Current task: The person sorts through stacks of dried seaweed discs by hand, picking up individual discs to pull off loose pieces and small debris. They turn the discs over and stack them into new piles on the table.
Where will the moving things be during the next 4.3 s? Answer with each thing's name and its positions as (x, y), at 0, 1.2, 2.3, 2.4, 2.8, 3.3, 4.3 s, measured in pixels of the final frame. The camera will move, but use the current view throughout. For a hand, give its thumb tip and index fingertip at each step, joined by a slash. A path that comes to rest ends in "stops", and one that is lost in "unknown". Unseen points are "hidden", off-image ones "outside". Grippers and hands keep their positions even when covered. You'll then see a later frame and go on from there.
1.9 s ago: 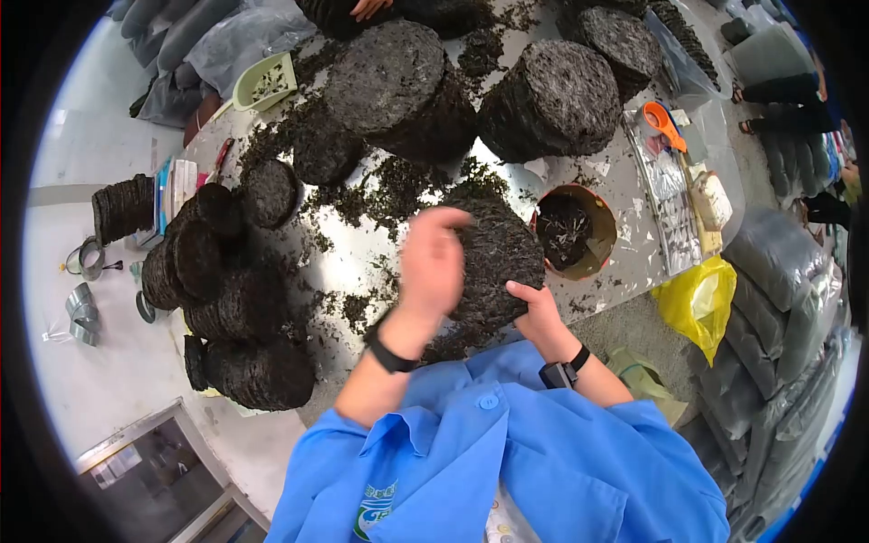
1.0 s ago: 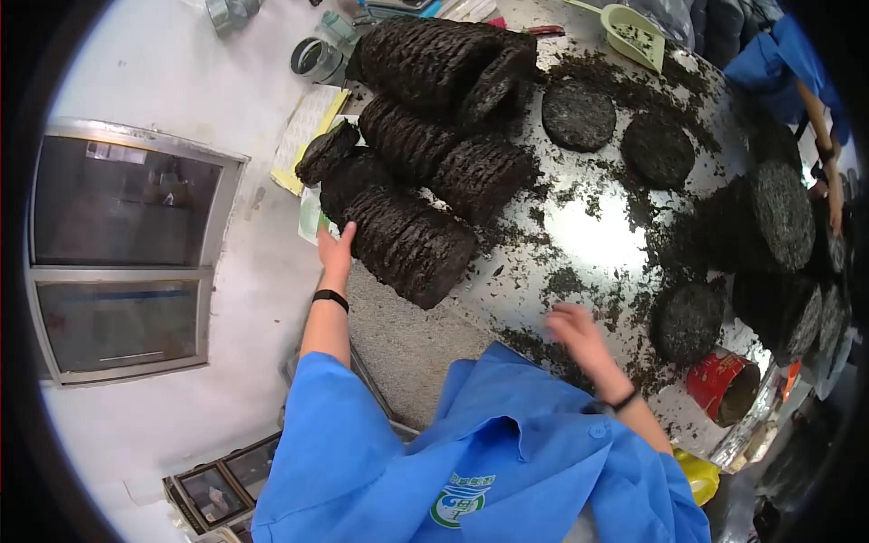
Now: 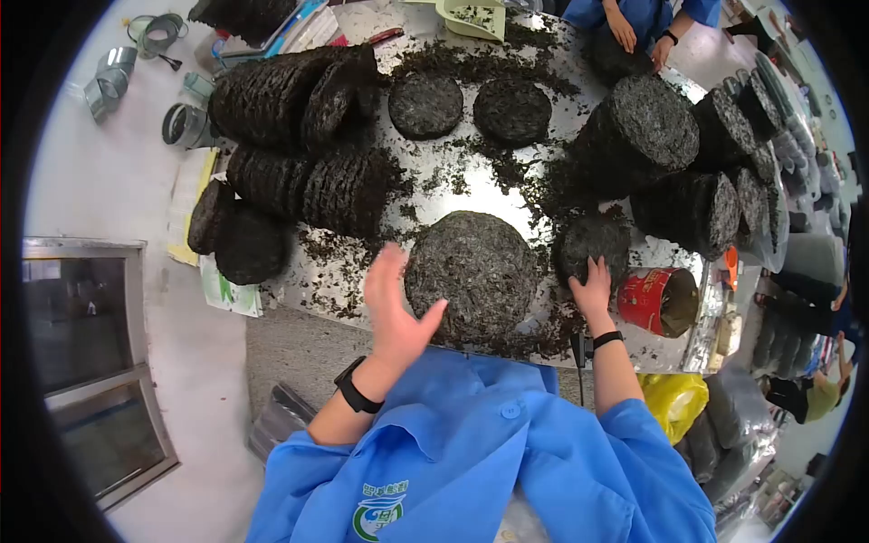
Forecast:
dried seaweed disc: (593, 252) (574, 248) stops
dried seaweed disc: (470, 274) (535, 279) (593, 240) (593, 240) (593, 240) (593, 240) hidden
dried seaweed disc: hidden hidden (492, 286) (492, 286) (492, 286) (483, 287) (578, 240)
left hand: (453, 308)/(434, 262) (487, 273)/(487, 252) (472, 297)/(431, 262) (473, 300)/(433, 262) (469, 299)/(433, 261) (457, 294)/(421, 264) (453, 306)/(418, 274)
right hand: (574, 280)/(592, 258) (594, 284)/(581, 276) (527, 308)/(529, 302) (524, 308)/(526, 303) (682, 291)/(686, 289) (539, 337)/(544, 307) (603, 280)/(623, 271)

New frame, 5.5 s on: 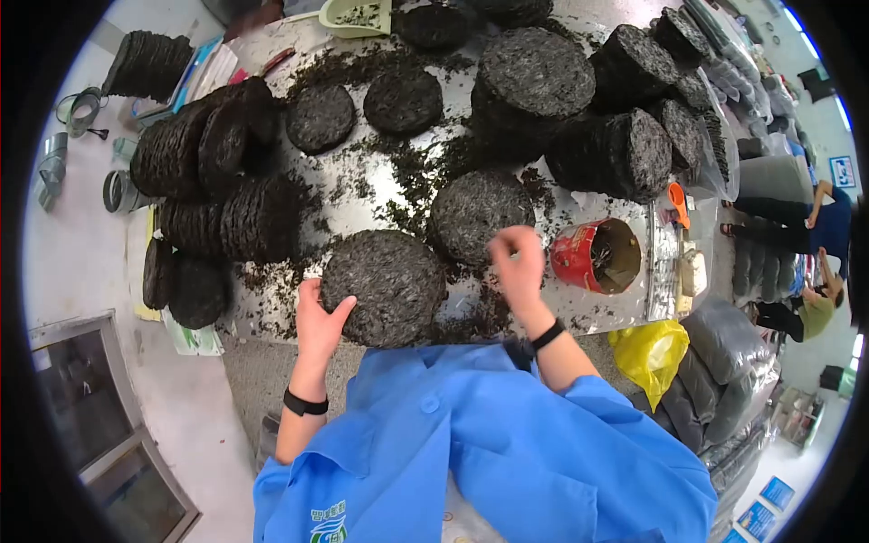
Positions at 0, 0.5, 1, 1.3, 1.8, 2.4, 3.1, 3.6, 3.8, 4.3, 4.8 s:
dried seaweed disc: (483, 217) (490, 215) (548, 296) (551, 309) (549, 307) (491, 210) hidden hidden hidden hidden hidden
dried seaweed disc: (384, 285) (384, 285) (384, 285) (384, 285) (384, 285) (384, 285) (476, 205) (481, 212) (481, 212) hidden hidden
dried seaweed disc: hidden hidden hidden hidden hidden hidden (396, 286) (394, 283) (392, 284) (495, 204) (527, 211)
left hand: (355, 298)/(324, 278) (420, 277)/(410, 249) (592, 264)/(596, 258) (637, 242)/(633, 240) (593, 274)/(603, 258) (347, 307)/(314, 289) (384, 314)/(335, 282) (371, 303)/(331, 282) (351, 287)/(338, 276) (375, 301)/(332, 276) (373, 302)/(338, 284)
right hand: (496, 243)/(502, 237) (514, 227)/(534, 215) (577, 283)/(585, 265) (590, 296)/(591, 281) (584, 297)/(579, 283) (481, 297)/(474, 267) (523, 234)/(517, 224) (515, 262)/(534, 235) (445, 323)/(414, 297) (530, 233)/(534, 219) (560, 235)/(561, 221)

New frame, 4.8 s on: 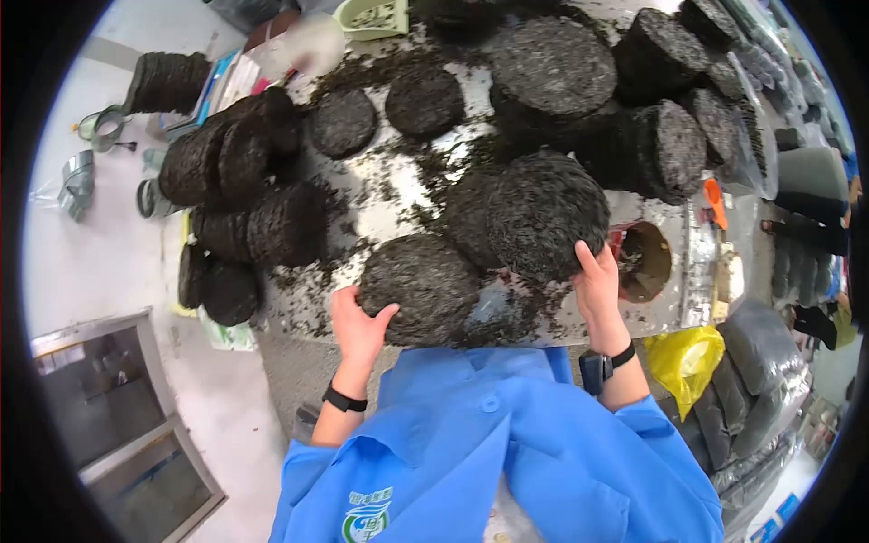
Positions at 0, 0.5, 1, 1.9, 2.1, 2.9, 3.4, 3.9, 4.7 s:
dried seaweed disc: (547, 216) (493, 223) (502, 218) hidden hidden hidden hidden hidden hidden
dried seaweed disc: (418, 288) (418, 288) (418, 290) (496, 217) (511, 206) (511, 206) (511, 206) (511, 206) hidden
dried seaweed disc: hidden hidden hidden (408, 294) (408, 294) (568, 191) (631, 255) (645, 268) (550, 239)
left hand: (391, 308)/(357, 291) (397, 303)/(354, 279) (390, 312)/(360, 291) (397, 309)/(361, 287) (402, 313)/(359, 290) (405, 296)/(398, 287) (521, 228)/(521, 225) (507, 204)/(507, 203) (412, 262)/(392, 242)
right hand: (581, 242)/(584, 226) (527, 253)/(533, 237) (453, 345)/(436, 300) (527, 261)/(535, 244) (488, 297)/(501, 249) (619, 230)/(616, 214) (660, 291)/(663, 276) (668, 299)/(668, 285) (562, 297)/(555, 280)

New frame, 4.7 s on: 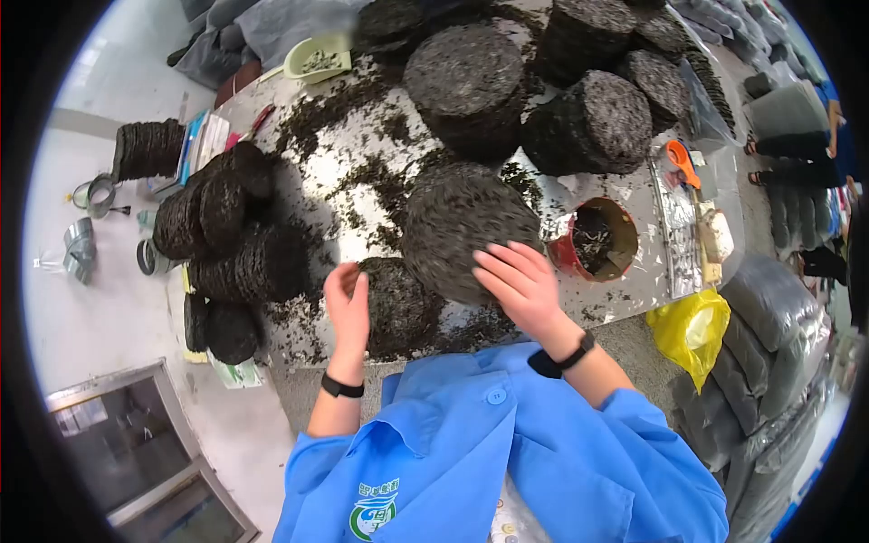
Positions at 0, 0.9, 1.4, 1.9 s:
dried seaweed disc: (471, 233) (433, 223) hidden hidden
dried seaweed disc: (394, 304) (379, 286) (440, 221) (440, 221)
left hand: (368, 278)/(349, 263) (356, 310)/(360, 292) (375, 320)/(335, 307) (359, 324)/(334, 314)
right hand: (499, 287)/(483, 271) (398, 330)/(383, 302) (448, 289)/(447, 266) (413, 334)/(395, 295)

